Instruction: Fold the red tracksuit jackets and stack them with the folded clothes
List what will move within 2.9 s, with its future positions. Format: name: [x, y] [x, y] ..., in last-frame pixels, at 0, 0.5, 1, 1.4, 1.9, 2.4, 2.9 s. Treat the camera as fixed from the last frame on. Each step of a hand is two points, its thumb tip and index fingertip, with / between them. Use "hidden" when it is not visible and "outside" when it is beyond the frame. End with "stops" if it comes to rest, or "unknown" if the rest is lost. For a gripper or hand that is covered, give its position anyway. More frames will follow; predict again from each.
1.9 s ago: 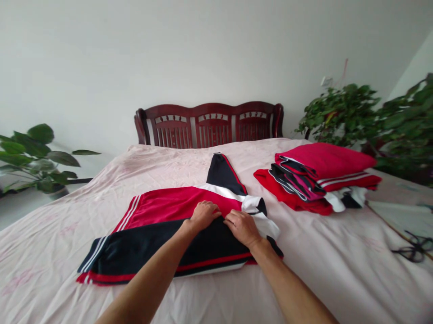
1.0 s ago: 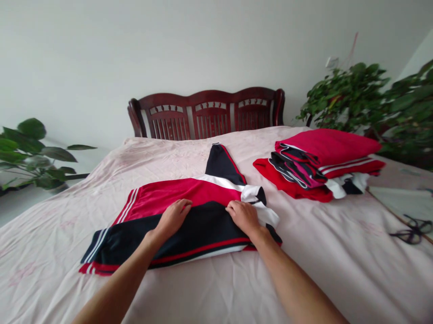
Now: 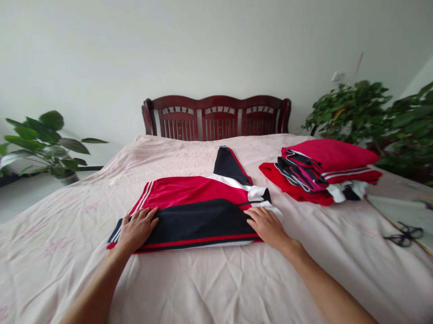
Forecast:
left hand: [156, 218]/[157, 208] [155, 218]/[157, 208] [156, 218]/[157, 208] [155, 218]/[157, 208] [156, 219]/[157, 208] [155, 219]/[156, 208] [146, 220]/[148, 211]
right hand: [249, 220]/[244, 213] [265, 236]/[265, 237] [281, 231]/[267, 227] [279, 228]/[271, 227] [240, 213]/[230, 204] [228, 216]/[225, 203] [233, 208]/[231, 203]

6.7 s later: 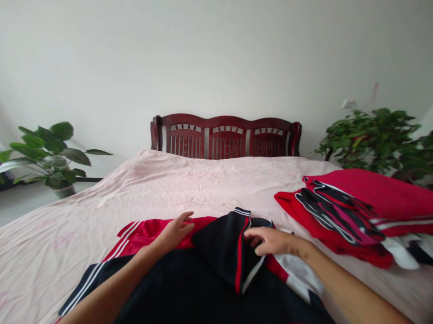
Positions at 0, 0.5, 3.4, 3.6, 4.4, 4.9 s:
red and navy tracksuit jacket: [206, 265] [207, 270] [204, 276] [202, 276] [203, 273] [199, 270]
left hand: [195, 225]/[194, 214] [201, 236]/[204, 235] [127, 230]/[124, 222] unknown
right hand: [260, 254]/[240, 242] [264, 257]/[237, 243] [258, 266]/[249, 267] [261, 273]/[251, 273] [273, 224]/[266, 219] [264, 213]/[263, 214]

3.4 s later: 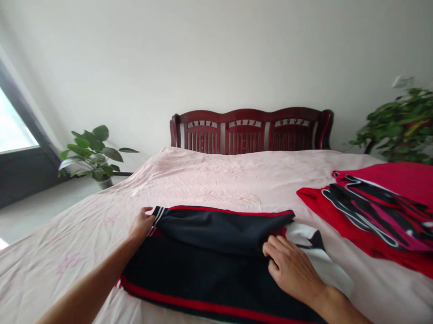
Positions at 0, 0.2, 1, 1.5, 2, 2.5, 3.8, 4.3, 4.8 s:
right hand: [277, 259]/[268, 258] [281, 265]/[270, 264] [294, 220]/[287, 215] [284, 209]/[283, 210] [272, 212]/[272, 204] [255, 230]/[258, 216] [247, 272]/[241, 251] stops

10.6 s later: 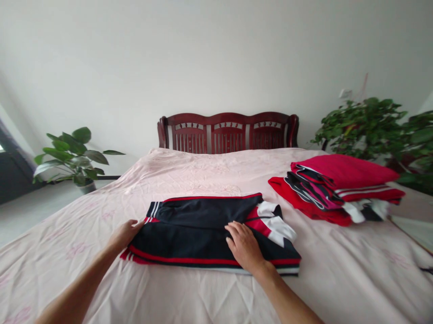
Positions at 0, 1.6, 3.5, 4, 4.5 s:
red and navy tracksuit jacket: hidden [228, 230] [233, 231] [236, 231] [238, 230]
right hand: [230, 237]/[224, 227] [215, 215]/[205, 218] [194, 206]/[198, 193] [221, 208]/[220, 196] unknown

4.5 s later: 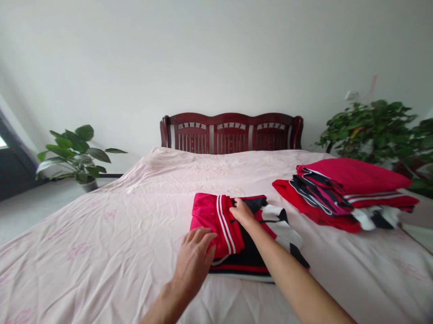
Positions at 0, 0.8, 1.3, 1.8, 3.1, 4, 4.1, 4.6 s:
red and navy tracksuit jacket: [242, 234] [241, 236] [244, 237] [246, 237] [247, 235] [273, 233] stops
left hand: [213, 245]/[220, 237] [204, 267]/[210, 259] [208, 265]/[215, 262] [213, 271]/[218, 260] [204, 238]/[205, 240] [239, 250]/[230, 239] [241, 251]/[231, 241] [255, 240]/[251, 240]

